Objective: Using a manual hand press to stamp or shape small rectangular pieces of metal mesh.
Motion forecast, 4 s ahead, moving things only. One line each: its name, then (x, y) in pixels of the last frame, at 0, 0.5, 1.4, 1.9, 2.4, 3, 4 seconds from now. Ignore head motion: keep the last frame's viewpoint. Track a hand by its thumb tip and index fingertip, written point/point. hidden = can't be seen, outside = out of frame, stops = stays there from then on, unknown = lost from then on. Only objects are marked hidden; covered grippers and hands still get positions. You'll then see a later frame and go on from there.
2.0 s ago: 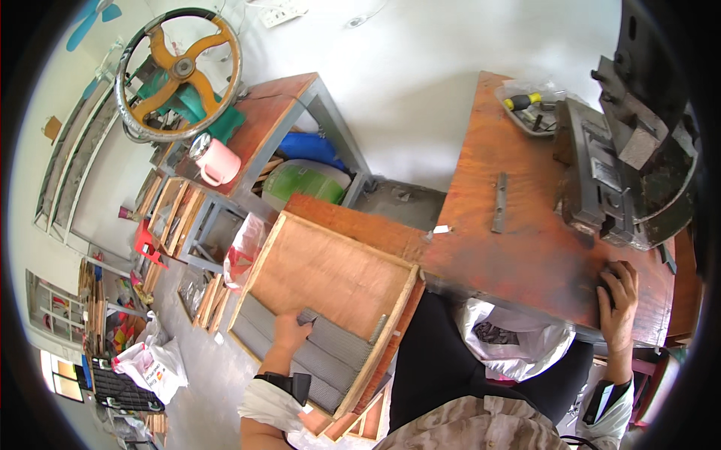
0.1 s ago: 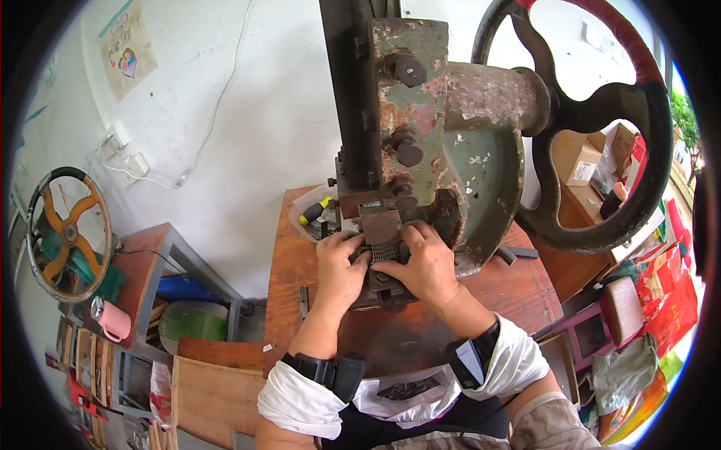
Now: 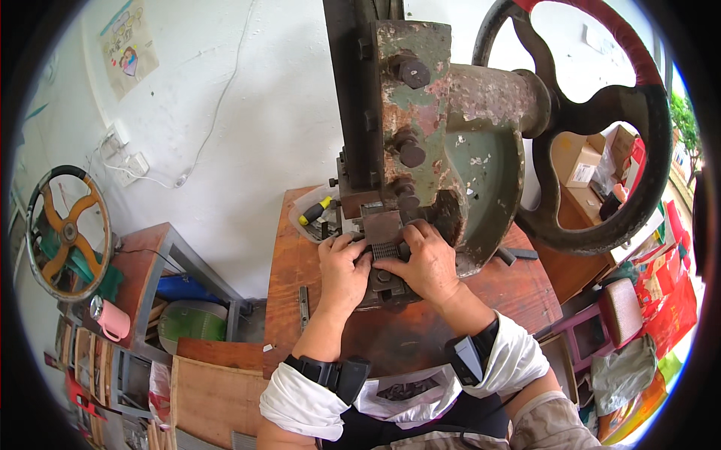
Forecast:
black press handwheel with red grip: (572, 117) (606, 117) (579, 123) (574, 121) (569, 118) stops
bundle of metal mesh strips: (385, 251) (407, 247) (389, 255) (377, 252) (339, 280) (372, 345) (382, 340)
left hand: (368, 258)/(367, 241) (365, 262)/(361, 250) (377, 258)/(364, 247) (400, 263)/(362, 239) (337, 296)/(325, 283) (378, 361)/(356, 328) (390, 356)/(371, 335)
right hand: (383, 263)/(403, 239) (609, 25)/(603, 26) (559, 228)/(565, 226) unknown

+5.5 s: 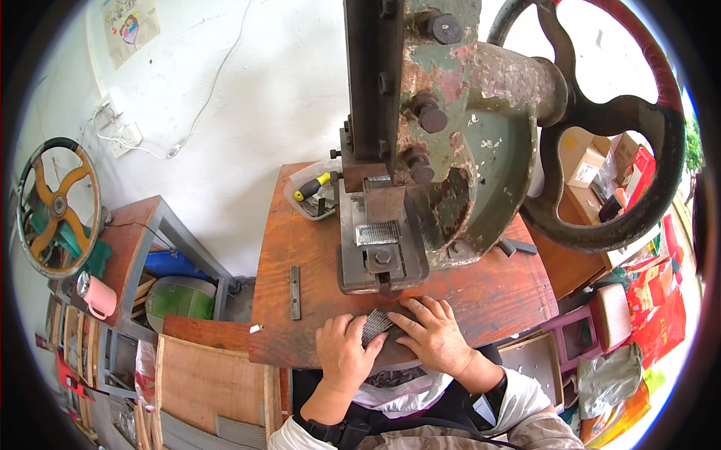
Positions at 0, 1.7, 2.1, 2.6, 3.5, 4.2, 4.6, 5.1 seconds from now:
bundle of metal mesh strips: (376, 325) (362, 320) (366, 319) (367, 319) (362, 323) (369, 319) (365, 328) (398, 387)
narrow metal mesh strip: hidden hidden hidden hidden (407, 323) (446, 302) (454, 299) (451, 298)
left hand: (382, 338)/(366, 320) (373, 338)/(365, 324) (372, 338)/(365, 324) (372, 338)/(367, 324) (365, 336)/(353, 319) (371, 334)/(360, 309) (365, 337)/(357, 321) (403, 398)/(398, 382)
right hand: (402, 342)/(393, 315) (398, 333)/(387, 318) (404, 343)/(391, 324) (397, 333)/(390, 317) (424, 320)/(424, 313) (453, 302)/(455, 294) (462, 306)/(465, 300) (539, 312)/(543, 310)

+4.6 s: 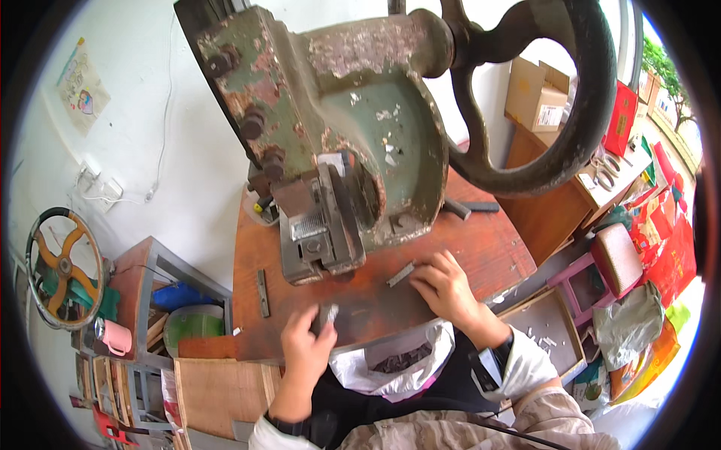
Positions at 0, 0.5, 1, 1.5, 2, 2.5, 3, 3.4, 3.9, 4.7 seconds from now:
black press handwheel with red grip: (501, 47) (501, 47) (482, 57) (483, 57) (471, 52) (474, 44) (494, 49) stops
bundle of metal mesh strips: (327, 317) (377, 370) hidden hidden hidden hidden hidden hidden hidden hidden
dark-handled hammer: (455, 208) (455, 208) (455, 208) (455, 208) (455, 208) (455, 208) (455, 208) (502, 150) (547, 86) outside
left hand: (327, 326)/(318, 311) (384, 380)/(378, 365) (280, 313)/(266, 302) (281, 316)/(268, 305) (275, 318)/(262, 307) (280, 318)/(267, 306) (286, 314)/(271, 302) (299, 327)/(284, 312) (299, 314)/(286, 300) (279, 277)/(268, 261)
right hand: (417, 280)/(416, 273) (490, 274)/(492, 272) outside (468, 171)/(482, 167) (538, 97)/(553, 95) outside (563, 99)/(549, 94) (445, 219)/(439, 199) (579, 175)/(571, 182) outside

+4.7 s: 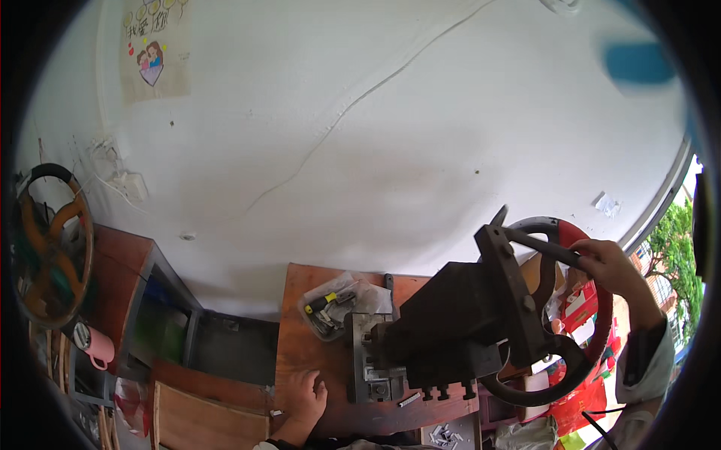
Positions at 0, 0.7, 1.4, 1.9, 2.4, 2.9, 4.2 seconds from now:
dark-handled hammer: (539, 244) (411, 278) (400, 290) (415, 282) (413, 278) (621, 236) (447, 374)
left hand: (322, 385)/(317, 373) (335, 373)/(331, 366) (332, 374)/(329, 369) (331, 373)/(328, 367) (334, 368)/(332, 362) (348, 335)/(347, 318) outside
right hand: (581, 262)/(573, 254) (456, 288)/(458, 287) (444, 296)/(443, 298) (461, 290)/(462, 294) (465, 282)/(469, 286) (648, 285)/(639, 281) (474, 369)/(474, 361)

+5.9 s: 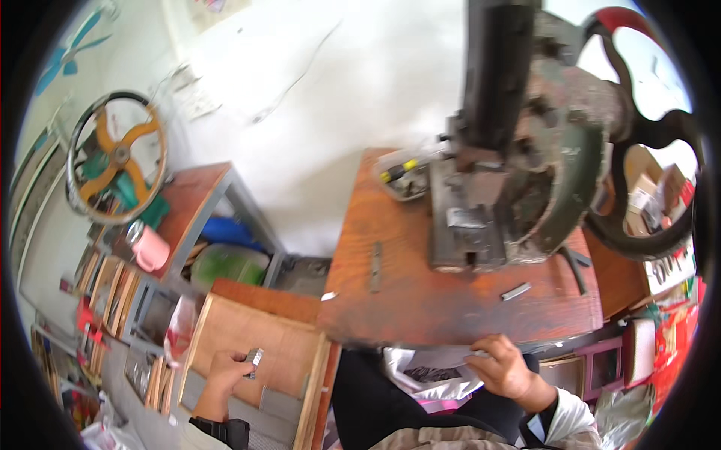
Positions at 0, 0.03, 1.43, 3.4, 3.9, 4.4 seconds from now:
black press handwheel with red grip: (640, 130) (640, 130) (640, 130) (663, 149) (660, 143) (653, 134)
bundle of metal mesh strips: (254, 361) (259, 351) (475, 221) (477, 230) (465, 212) (390, 261)
left hand: (256, 362)/(254, 357) (260, 352)/(258, 348) (457, 217)/(457, 205) (459, 222)/(459, 206) (479, 224)/(452, 205) (404, 268)/(388, 260)
right hand: (478, 368)/(473, 359) (474, 369)/(469, 360) (491, 235)/(503, 218) (645, 242)/(646, 235) unknown

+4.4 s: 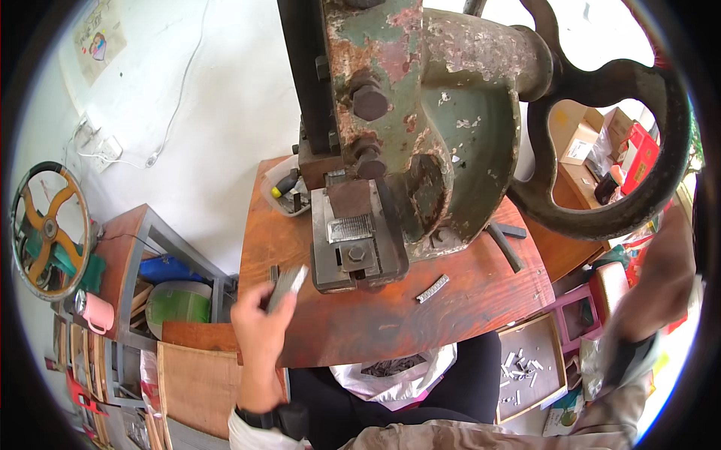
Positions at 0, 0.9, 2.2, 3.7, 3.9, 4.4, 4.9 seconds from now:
narrow metal mesh strip: (433, 288) (433, 288) (434, 287) (432, 285) (440, 285) (439, 289) (447, 287)
bundle of metal mesh strips: (286, 288) (370, 321) hidden hidden hidden hidden hidden
bundle of metal mesh strips: hidden hidden (244, 426) (243, 423) (243, 418) (309, 240) hidden
left hand: (300, 294)/(285, 287) (376, 334)/(358, 312) (247, 433)/(234, 426) (248, 431)/(231, 418) (244, 424)/(232, 414) (315, 259)/(298, 253) (368, 209)/(349, 208)
right hand: (570, 296)/(564, 274) (414, 330)/(399, 312) (465, 291)/(460, 283) (467, 289)/(463, 280) (470, 291)/(465, 281) (453, 300)/(452, 288) (447, 303)/(446, 292)

